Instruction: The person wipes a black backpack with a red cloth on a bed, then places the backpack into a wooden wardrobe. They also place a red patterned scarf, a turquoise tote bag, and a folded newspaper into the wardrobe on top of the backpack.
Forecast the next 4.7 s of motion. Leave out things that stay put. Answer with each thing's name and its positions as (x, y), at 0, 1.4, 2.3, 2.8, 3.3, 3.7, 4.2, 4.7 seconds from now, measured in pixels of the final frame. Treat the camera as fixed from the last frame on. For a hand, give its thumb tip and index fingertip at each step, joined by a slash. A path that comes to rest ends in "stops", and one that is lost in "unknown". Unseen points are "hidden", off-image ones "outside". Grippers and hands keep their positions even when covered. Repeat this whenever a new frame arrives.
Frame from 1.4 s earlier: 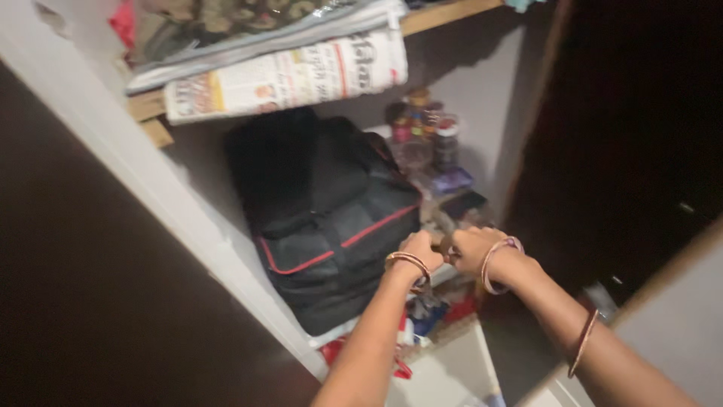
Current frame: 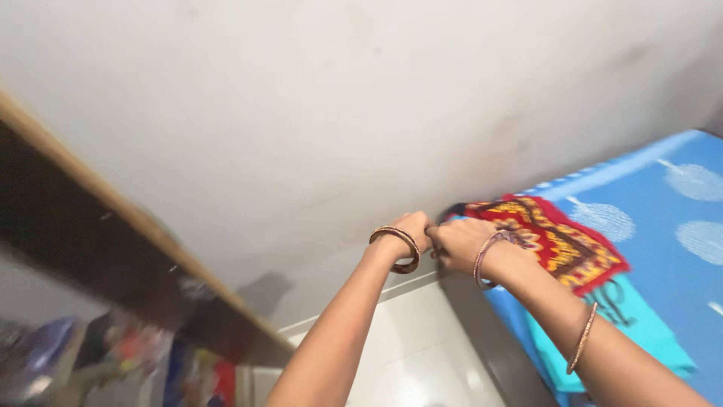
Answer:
red patterned fringed cloth: (544, 240) (576, 224) (561, 232) (611, 189) (578, 191) (429, 263) (230, 383) outside
left hand: (427, 242)/(433, 237) (612, 277)/(608, 266) (537, 267)/(529, 263) (576, 236)/(549, 209) (519, 172)/(510, 160) (390, 205)/(375, 181) (93, 398)/(67, 392) outside
right hand: (439, 253)/(437, 239) (640, 297)/(660, 291) (601, 242)/(607, 242) (609, 167)/(607, 162) (557, 124)/(550, 130) (437, 176)/(441, 159) (262, 280)/(260, 267) (54, 360)/(72, 339)

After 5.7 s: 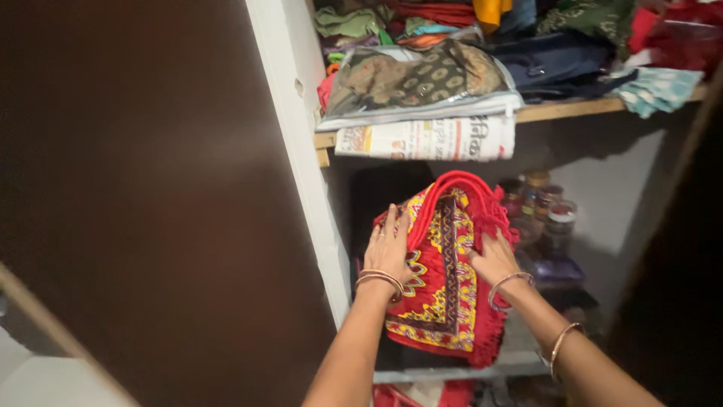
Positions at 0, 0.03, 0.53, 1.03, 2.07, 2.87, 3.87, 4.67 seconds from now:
red patterned fringed cloth: (443, 269) (441, 265) (443, 258) (444, 208) (425, 175) (443, 218) (376, 227) (355, 243)
left hand: (405, 268)/(400, 210) (406, 267)/(401, 209) (409, 239)/(397, 214) (417, 205)/(402, 209) (446, 239)/(444, 239) (434, 206)/(425, 192) (340, 254)/(335, 248) (472, 340)/(464, 325)
right hand: (465, 250)/(481, 237) (464, 248)/(480, 235) (463, 234)/(473, 226) (480, 216)/(497, 206) (447, 140)/(458, 129) (453, 215)/(461, 206) (415, 270)/(410, 244) (474, 346)/(473, 326)

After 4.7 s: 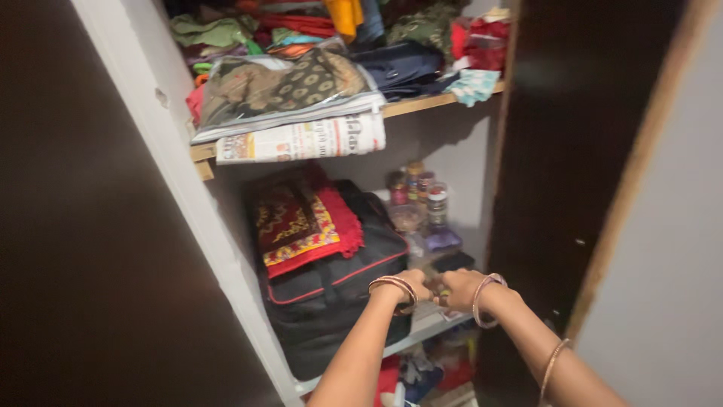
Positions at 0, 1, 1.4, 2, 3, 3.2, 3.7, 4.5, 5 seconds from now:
left hand: (433, 301)/(424, 289) outside outside unknown
right hand: (435, 304)/(432, 286) outside outside unknown

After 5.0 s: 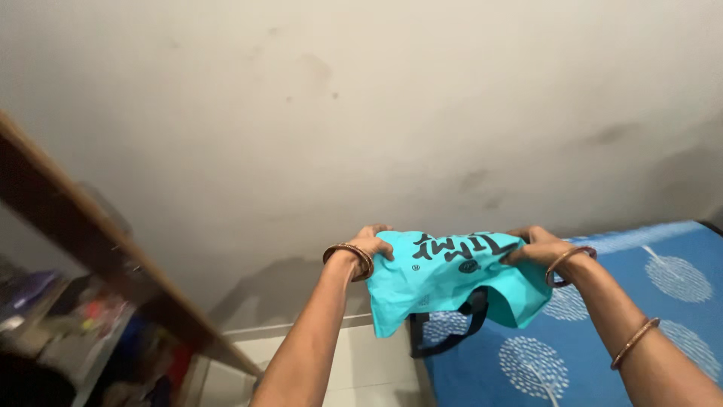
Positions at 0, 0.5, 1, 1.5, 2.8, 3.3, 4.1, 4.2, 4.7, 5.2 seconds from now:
turquoise tote bag: (454, 277) (327, 270) (184, 278) (141, 296) outside outside outside outside outside outside
left hand: (391, 256)/(392, 230) (254, 233)/(246, 234) (95, 265)/(108, 282) (59, 352)/(27, 350) outside outside outside outside outside outside
right hand: (508, 264)/(497, 243) (375, 221)/(385, 221) (194, 223)/(205, 228) (110, 225)/(127, 237) outside/(6, 266) outside outside outside outside outside

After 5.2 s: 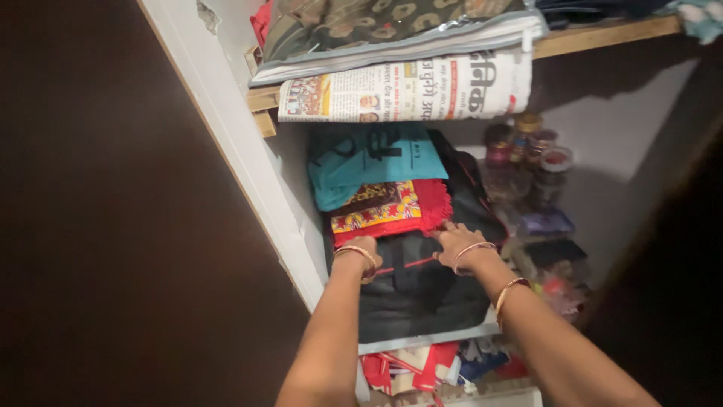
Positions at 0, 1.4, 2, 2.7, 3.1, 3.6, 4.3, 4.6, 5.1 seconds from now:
left hand: (374, 263)/(371, 256) outside unknown
right hand: (436, 258)/(433, 234) outside unknown

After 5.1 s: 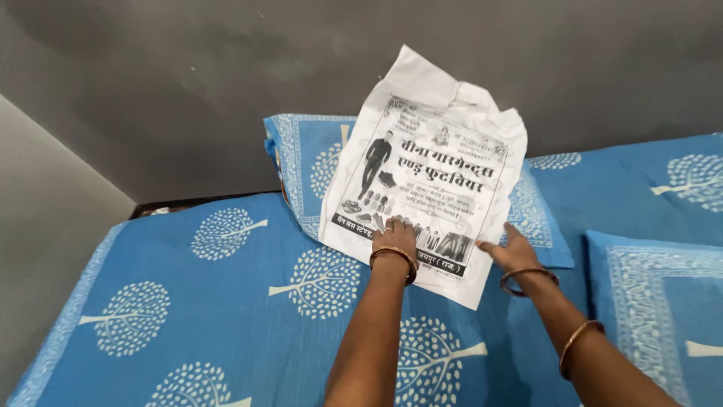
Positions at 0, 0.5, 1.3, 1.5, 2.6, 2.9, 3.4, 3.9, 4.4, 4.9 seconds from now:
white printed carry bag: (426, 181) (425, 180) (358, 192) (326, 228) hidden hidden hidden hidden hidden hidden
left hand: (412, 257)/(405, 220) (413, 268)/(415, 221) (321, 240)/(294, 153) (279, 262)/(225, 131) unknown
right hand: (480, 246)/(501, 228) (461, 224)/(489, 206) (421, 270)/(418, 265) (409, 299)/(406, 289) unknown

